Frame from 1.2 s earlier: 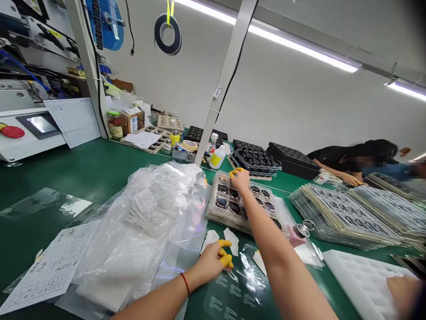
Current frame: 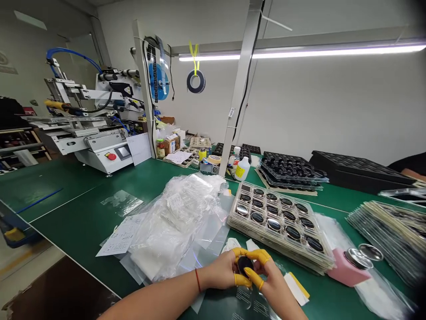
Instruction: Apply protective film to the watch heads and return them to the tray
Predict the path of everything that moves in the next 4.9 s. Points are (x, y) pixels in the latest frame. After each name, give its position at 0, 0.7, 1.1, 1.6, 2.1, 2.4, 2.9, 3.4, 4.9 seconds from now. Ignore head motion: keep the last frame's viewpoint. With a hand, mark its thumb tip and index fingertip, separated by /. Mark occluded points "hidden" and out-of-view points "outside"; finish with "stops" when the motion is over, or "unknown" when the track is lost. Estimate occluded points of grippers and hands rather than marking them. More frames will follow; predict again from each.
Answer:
round black watch head: (244, 264) (248, 273) (243, 264) (242, 261) (242, 259) (243, 259) (249, 270) stops
small white wiping cloth: (252, 245) (252, 245) (248, 264) (236, 268) (252, 248) stops
white and yellow scraper card: (297, 288) (297, 288) (297, 288) (297, 288) (297, 288) (297, 288) (297, 288) (297, 288) (262, 278)
left hand: (255, 292)/(257, 261) (256, 291)/(254, 265) (250, 279)/(249, 258) (248, 277)/(251, 260) (246, 269)/(246, 251) (247, 271)/(248, 250) (253, 284)/(256, 263) stops
right hand: (249, 268)/(250, 267) (279, 265)/(273, 259) (253, 260)/(251, 262) (244, 270)/(240, 270) (262, 261)/(257, 256) (254, 269)/(252, 269) (260, 262)/(261, 269) (255, 264)/(256, 270) (267, 282)/(260, 274)

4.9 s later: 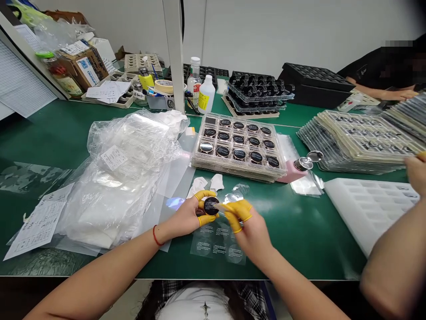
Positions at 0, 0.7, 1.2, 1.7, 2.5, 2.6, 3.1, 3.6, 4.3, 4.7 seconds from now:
round black watch head: (211, 206) (210, 210) (210, 205) (210, 207) (211, 214) (212, 212) (210, 204) (203, 197) (211, 114) (213, 116)
white and yellow scraper card: (224, 208) (213, 206) (225, 206) (212, 214) (223, 206) (225, 205) (234, 194) (239, 194) (245, 195) (245, 195)
small printed protective film: (211, 206) (210, 210) (210, 205) (210, 207) (211, 214) (212, 212) (210, 204) (203, 197) (211, 114) (213, 116)
left hand: (217, 219)/(217, 198) (218, 221)/(219, 203) (216, 217)/(216, 199) (214, 218)/(217, 202) (216, 224)/(220, 206) (218, 224)/(221, 206) (217, 220)/(217, 197) (209, 210)/(210, 190) (178, 170)/(179, 157) (196, 206)/(207, 195)
right hand: (229, 212)/(222, 207) (222, 207)/(213, 205) (228, 211)/(223, 207) (220, 219)/(213, 214) (223, 206)/(217, 203) (225, 204)/(218, 201) (233, 195)/(228, 189) (229, 178)/(221, 182) (214, 109)/(214, 108) (239, 149)/(237, 150)

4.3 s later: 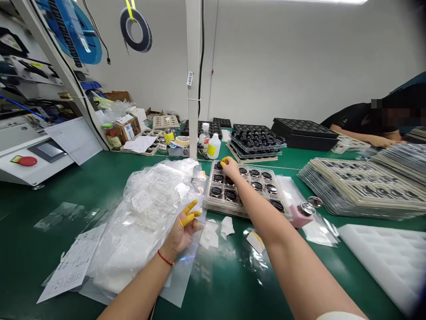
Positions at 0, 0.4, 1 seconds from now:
clear tray of watch heads: (245, 187) (243, 186) (242, 177)
left hand: (195, 215)/(195, 202) (211, 251)/(220, 240) (207, 234)/(207, 223)
right hand: (222, 161)/(222, 160) (245, 196)/(243, 196) (257, 190)/(254, 187)

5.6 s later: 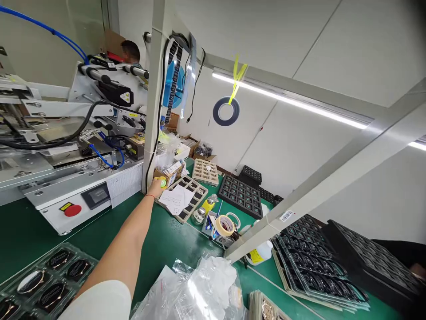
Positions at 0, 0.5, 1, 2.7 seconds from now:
glass jar with green lid: (161, 185) (138, 299) hidden hidden
left hand: (166, 183)/(164, 179) (156, 275)/(148, 233) unknown

